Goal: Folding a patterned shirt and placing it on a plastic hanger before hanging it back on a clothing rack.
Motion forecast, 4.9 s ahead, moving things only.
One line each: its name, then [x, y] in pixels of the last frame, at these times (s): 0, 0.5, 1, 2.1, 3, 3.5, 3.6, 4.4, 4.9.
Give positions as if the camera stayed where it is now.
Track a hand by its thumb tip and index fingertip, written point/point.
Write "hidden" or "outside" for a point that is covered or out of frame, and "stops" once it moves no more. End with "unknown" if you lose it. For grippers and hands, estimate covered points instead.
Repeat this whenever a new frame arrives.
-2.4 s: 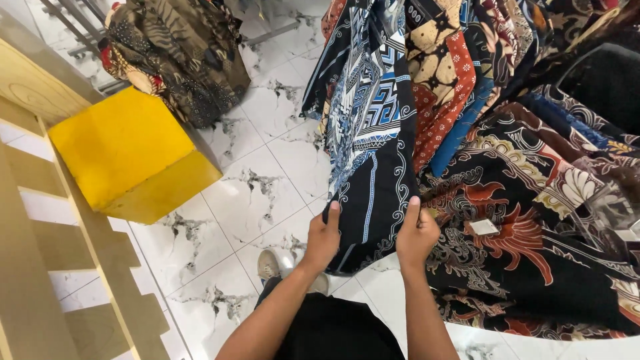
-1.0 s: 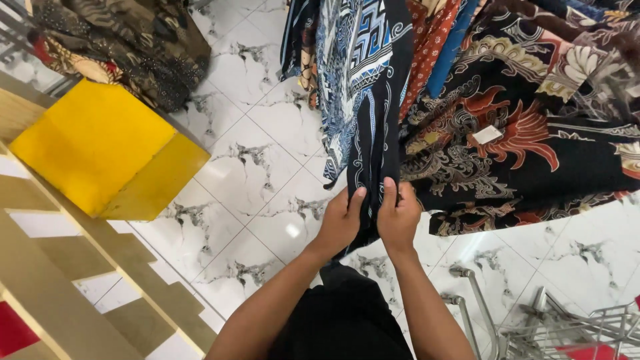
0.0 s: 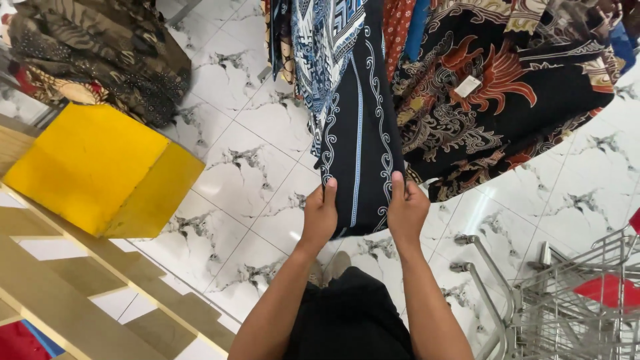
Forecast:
blue and black patterned shirt: [352, 85] [356, 116] [372, 126] [391, 133] [384, 132] [382, 126] [389, 126] [389, 123] [395, 114]
left hand: [328, 182]/[334, 207] [348, 233]/[360, 255] [363, 233]/[373, 257] [396, 280]/[387, 272] [405, 258]/[409, 288] [404, 263]/[407, 297] [417, 268]/[418, 302] [406, 258]/[405, 275] [392, 244]/[383, 260]
right hand: [396, 177]/[395, 202] [390, 222]/[391, 247] [422, 221]/[419, 251] [437, 238]/[425, 254] [424, 256]/[424, 279] [447, 260]/[442, 286] [432, 263]/[432, 290] [429, 233]/[420, 248] [431, 225]/[423, 245]

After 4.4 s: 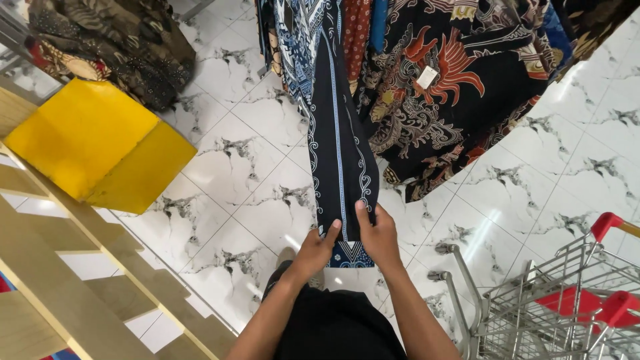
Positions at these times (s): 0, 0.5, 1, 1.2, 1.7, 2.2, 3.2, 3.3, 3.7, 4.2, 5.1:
blue and black patterned shirt: [328, 90] [336, 83] [312, 61] [310, 61] [307, 51] [306, 39] [295, 30] [292, 32] [298, 32] [296, 23] [294, 26]
left hand: [337, 224]/[339, 244] [322, 206]/[315, 224] [314, 161]/[327, 177] [296, 153]/[306, 170] [287, 143]/[298, 158] [296, 124]/[306, 131] [289, 105]/[302, 111] [278, 108]/[287, 105] [266, 116]/[268, 118] [267, 84]/[272, 98] [274, 66]/[281, 79]
right hand: [359, 200]/[353, 216] [367, 196]/[359, 215] [350, 178]/[348, 196] [363, 158]/[355, 182] [357, 157]/[351, 179] [334, 161]/[332, 161] [316, 143]/[308, 161] [317, 137]/[310, 145] [321, 109]/[315, 124] [323, 102]/[315, 119] [309, 94]/[311, 108]

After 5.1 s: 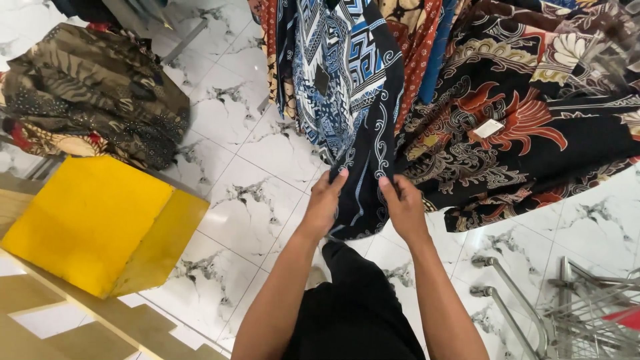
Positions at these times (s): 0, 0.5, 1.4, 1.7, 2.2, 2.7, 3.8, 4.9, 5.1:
blue and black patterned shirt: [350, 105] [353, 102] [363, 64] [363, 59] [356, 64] [339, 57] [301, 21] [280, 34] [279, 30]
left hand: [351, 166]/[349, 168] [336, 164]/[339, 182] [354, 104]/[363, 122] [365, 89]/[375, 115] [348, 119]/[354, 130] [273, 58]/[274, 61] outside/[221, 12] [211, 8]/[208, 20] [201, 50]/[187, 66]
right hand: [383, 180]/[384, 193] [417, 161]/[409, 180] [417, 98]/[411, 123] [430, 96]/[421, 115] [431, 111]/[428, 127] [389, 201]/[397, 205] [260, 67]/[251, 67] [275, 113]/[258, 116] [249, 114]/[237, 120]

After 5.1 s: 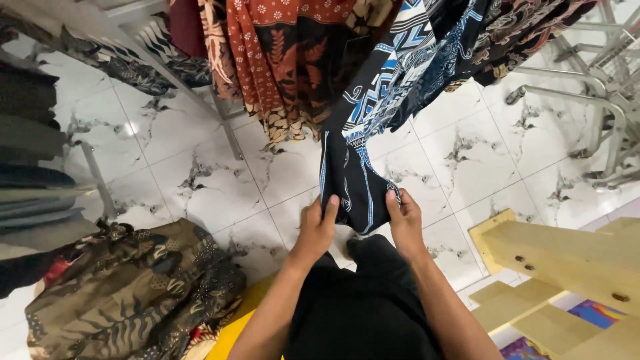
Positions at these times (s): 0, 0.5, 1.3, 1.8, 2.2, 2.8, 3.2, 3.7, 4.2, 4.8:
blue and black patterned shirt: [385, 100] [404, 137] [445, 201] [456, 217] [439, 241] [431, 311] [422, 345] outside outside outside
left hand: [336, 195]/[335, 219] [357, 235]/[368, 263] [420, 301]/[429, 317] [442, 321]/[443, 338] [450, 339]/outside outside outside outside outside outside
right hand: [392, 188]/[385, 202] [429, 197]/[427, 210] [473, 245]/[467, 264] [472, 251]/[473, 273] [458, 289]/[453, 298] [471, 325]/[464, 333] outside outside outside outside

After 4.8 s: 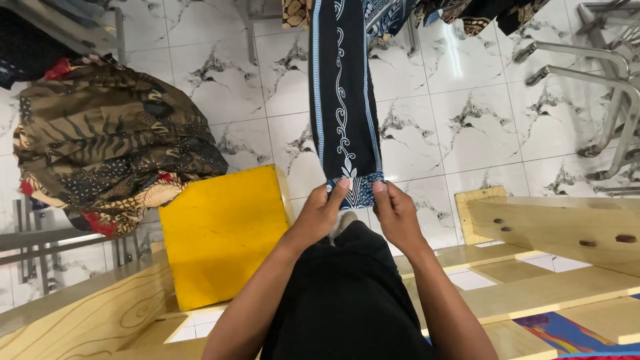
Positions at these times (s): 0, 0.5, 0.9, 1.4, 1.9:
blue and black patterned shirt: [343, 80] [345, 75] [337, 72] [335, 58] [345, 40]
left hand: [351, 170]/[347, 207] [347, 174]/[338, 197] [333, 146]/[327, 176] [318, 124]/[314, 145] [319, 120]/[320, 117]
right hand: [379, 182]/[372, 210] [381, 178]/[377, 205] [343, 200]/[347, 216] [352, 145]/[342, 166] [374, 134]/[375, 160]

